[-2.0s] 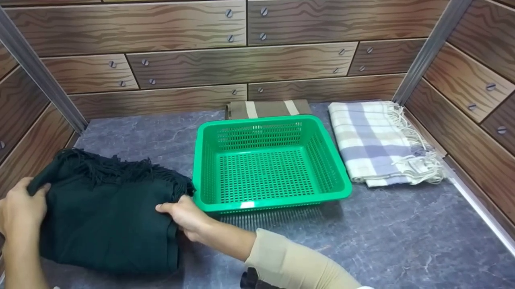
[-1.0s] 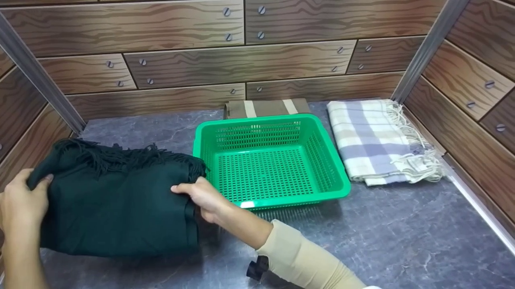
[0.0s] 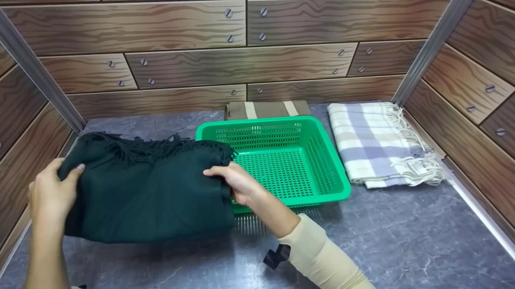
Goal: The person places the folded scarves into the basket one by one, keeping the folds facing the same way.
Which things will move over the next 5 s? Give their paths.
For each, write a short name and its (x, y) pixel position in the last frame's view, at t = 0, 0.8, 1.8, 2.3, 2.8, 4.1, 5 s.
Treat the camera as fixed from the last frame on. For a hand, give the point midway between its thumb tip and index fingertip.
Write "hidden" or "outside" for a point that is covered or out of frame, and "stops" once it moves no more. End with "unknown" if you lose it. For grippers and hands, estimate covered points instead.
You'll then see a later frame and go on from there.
dark green fringed scarf: (150, 189) (170, 183) (191, 180) (202, 176) (211, 173) (230, 168) (243, 166)
left hand: (90, 165) (112, 160) (135, 156) (146, 154) (156, 152) (174, 149) (186, 149)
right hand: (212, 173) (232, 168) (253, 160) (264, 157) (274, 154) (291, 150) (302, 147)

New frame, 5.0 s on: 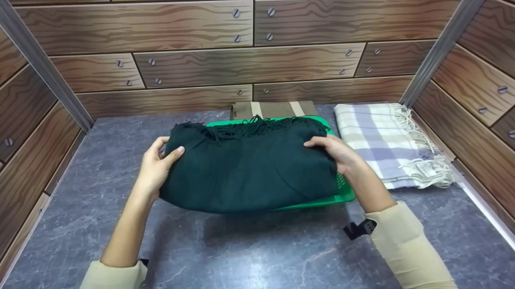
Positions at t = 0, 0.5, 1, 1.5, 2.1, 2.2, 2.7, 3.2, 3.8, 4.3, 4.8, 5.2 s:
dark green fringed scarf: (249, 165) (253, 164) (257, 162) (261, 162) (264, 162) (265, 162) (268, 162) (271, 162) (273, 162) stops
left hand: (193, 148) (197, 146) (201, 145) (205, 145) (209, 146) (210, 146) (214, 148) (218, 149) (222, 151) stops
right hand: (309, 147) (313, 146) (315, 143) (317, 143) (320, 144) stops

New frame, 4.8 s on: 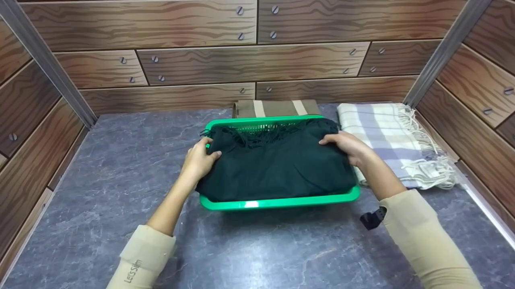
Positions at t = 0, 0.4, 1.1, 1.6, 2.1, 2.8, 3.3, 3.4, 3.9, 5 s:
left hand: (226, 150) (227, 150) (230, 153) (233, 156) (233, 161) (235, 160) (238, 169) (237, 170) stops

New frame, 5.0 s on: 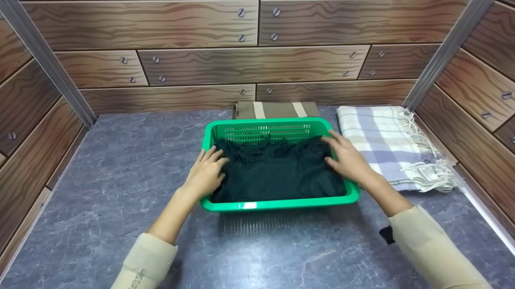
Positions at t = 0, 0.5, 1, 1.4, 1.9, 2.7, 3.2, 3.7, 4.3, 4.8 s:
dark green fringed scarf: (276, 171) (276, 171) (275, 171) (268, 172) (257, 172) (244, 173) (234, 175) (224, 177) (216, 177) (207, 177)
green plastic basket: (277, 164) (277, 164) (276, 165) (269, 166) (257, 167) (244, 167) (234, 170) (223, 171) (214, 171) (205, 172)
left hand: (234, 169) (216, 163) (217, 170) (210, 171) (197, 171) (185, 174) (175, 177) (165, 179) (155, 178) (149, 179)
right hand: (330, 152) (336, 158) (339, 156) (333, 158) (323, 159) (311, 159) (301, 161) (292, 162) (283, 162) (276, 162)

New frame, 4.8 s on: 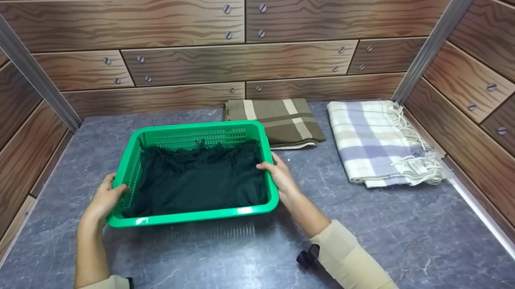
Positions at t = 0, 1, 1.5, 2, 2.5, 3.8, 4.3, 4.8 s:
dark green fringed scarf: (197, 179) (187, 180) (187, 181) (184, 181) (180, 182) (165, 185) stops
green plastic basket: (195, 173) (184, 175) (184, 175) (181, 176) (176, 176) (161, 179) stops
left hand: (137, 183) (126, 185) (127, 185) (124, 185) (119, 185) (104, 188) (101, 190) unknown
right hand: (267, 161) (258, 162) (258, 162) (255, 162) (251, 163) (238, 165) (234, 165) (244, 165)

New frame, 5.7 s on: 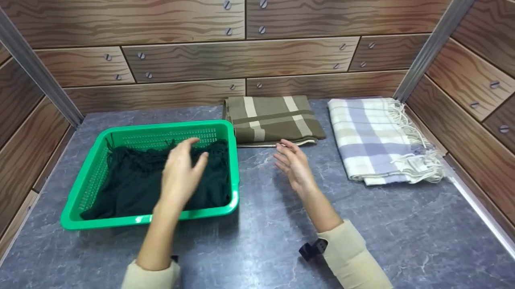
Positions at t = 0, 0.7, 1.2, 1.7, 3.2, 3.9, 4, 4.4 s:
brown plaid scarf: (273, 120) (273, 120) (273, 120) (273, 120) (274, 120) (281, 132) stops
left hand: (212, 150) (286, 160) (278, 159) (262, 154) (260, 139) (269, 156) (270, 159) (268, 164)
right hand: (287, 148) (308, 145) (320, 143) (324, 141) unknown

